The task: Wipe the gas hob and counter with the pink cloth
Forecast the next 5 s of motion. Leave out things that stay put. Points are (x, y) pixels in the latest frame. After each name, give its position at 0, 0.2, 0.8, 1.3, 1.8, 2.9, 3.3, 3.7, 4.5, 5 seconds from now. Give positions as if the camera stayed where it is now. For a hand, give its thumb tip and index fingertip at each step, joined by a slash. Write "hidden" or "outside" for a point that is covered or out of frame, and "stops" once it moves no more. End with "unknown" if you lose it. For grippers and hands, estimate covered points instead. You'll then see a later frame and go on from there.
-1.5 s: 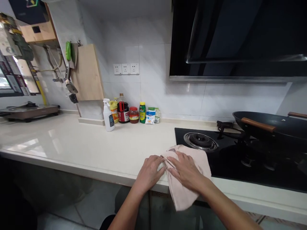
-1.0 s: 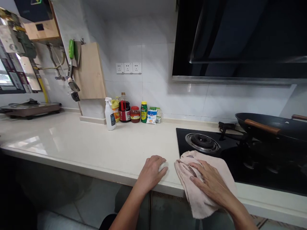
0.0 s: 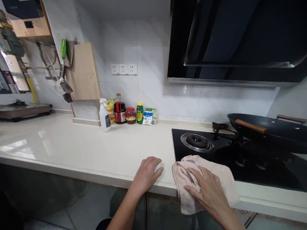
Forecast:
pink cloth: (204, 183) (204, 184) (198, 177) (198, 176) (186, 162) (175, 134) (176, 145) (185, 170) (188, 170) (207, 163)
right hand: (188, 185)/(187, 171) (192, 197)/(188, 176) (203, 159)/(203, 155) (185, 170)/(183, 161) (174, 158)/(171, 152) (168, 131)/(169, 131) (169, 144)/(168, 141) (178, 173)/(172, 163) (176, 165)/(175, 160) (199, 154)/(198, 155)

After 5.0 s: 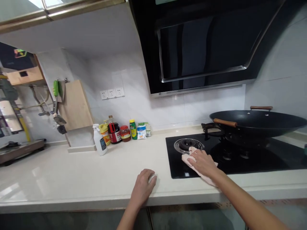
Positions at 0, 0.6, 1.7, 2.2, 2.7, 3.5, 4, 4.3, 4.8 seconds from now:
pink cloth: (199, 165) (214, 166) (191, 167) (192, 168) (194, 158) (201, 166) (203, 158) (205, 162) (204, 162)
right hand: (190, 158)/(191, 159) (202, 160)/(204, 159) (182, 163)/(182, 161) (182, 163)/(184, 161) (185, 153)/(187, 152) (192, 164)/(188, 159) (195, 154)/(194, 152) stops

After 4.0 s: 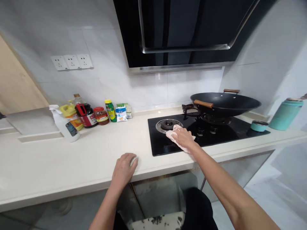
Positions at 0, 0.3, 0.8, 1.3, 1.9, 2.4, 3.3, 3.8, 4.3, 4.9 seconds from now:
pink cloth: (180, 137) (182, 141) (181, 140) (182, 138) (171, 145) (177, 145) (155, 152) (177, 147) (184, 148) (156, 152)
right hand: (173, 134)/(173, 132) (174, 137)/(174, 134) (174, 136)/(174, 133) (176, 134)/(175, 132) (162, 143)/(163, 138) (170, 144)/(169, 140) (145, 154)/(148, 148) (171, 143)/(171, 141) (174, 143)/(177, 141) (152, 141)/(152, 143)

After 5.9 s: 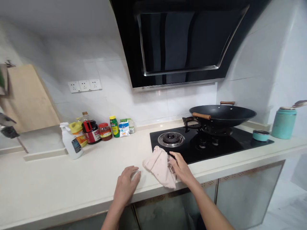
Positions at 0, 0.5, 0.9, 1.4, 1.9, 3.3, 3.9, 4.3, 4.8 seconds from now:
pink cloth: (160, 167) (163, 166) (164, 173) (113, 183) (150, 185) (112, 193) (140, 168) (144, 176) (142, 163)
left hand: (138, 173)/(138, 169) (173, 168)/(167, 152) (167, 175)/(166, 162) (114, 180)/(112, 172) (159, 187)/(154, 174) (120, 189)/(116, 178) (150, 164)/(144, 156) (150, 172)/(150, 161) (149, 159)/(145, 151)
right hand: (172, 159)/(169, 153) (174, 156)/(170, 155) (175, 155)/(171, 155) (174, 157)/(170, 157) (173, 158)/(169, 159) (169, 163)/(167, 165) (168, 165)/(167, 166) (167, 165)/(166, 167) (155, 147)/(156, 149)

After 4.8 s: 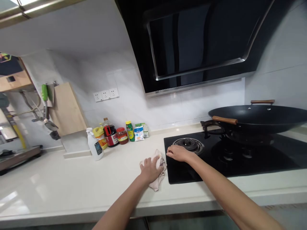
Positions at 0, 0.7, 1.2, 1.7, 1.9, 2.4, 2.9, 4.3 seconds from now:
pink cloth: (155, 170) (158, 160) (158, 158) (166, 164) (166, 165) (148, 155) (160, 164) (164, 175)
left hand: (162, 166)/(158, 157) (163, 158)/(161, 150) (155, 151)/(155, 146) (174, 167)/(174, 154) (175, 168)/(174, 154) (152, 153)/(150, 148) (167, 160)/(165, 156) (165, 156)/(165, 155)
right hand: (168, 154)/(169, 156) (164, 157)/(161, 152) (167, 150)/(165, 148) (169, 146)/(168, 145) (167, 148)/(166, 148) (168, 149)/(167, 149) (167, 148)/(166, 150) (160, 163)/(157, 155)

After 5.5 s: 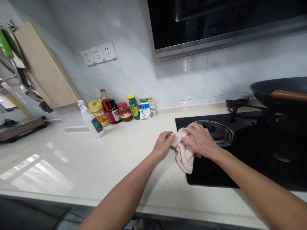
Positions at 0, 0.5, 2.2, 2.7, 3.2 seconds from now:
pink cloth: (185, 149) (184, 167) (185, 146) (171, 131) (174, 144)
left hand: (173, 136)/(174, 133) (169, 132)/(172, 135) (181, 143)/(178, 136) (181, 140)/(173, 129) (177, 135)/(173, 130)
right hand: (185, 139)/(183, 132) (175, 167)/(178, 157) (177, 145)/(175, 137) unknown

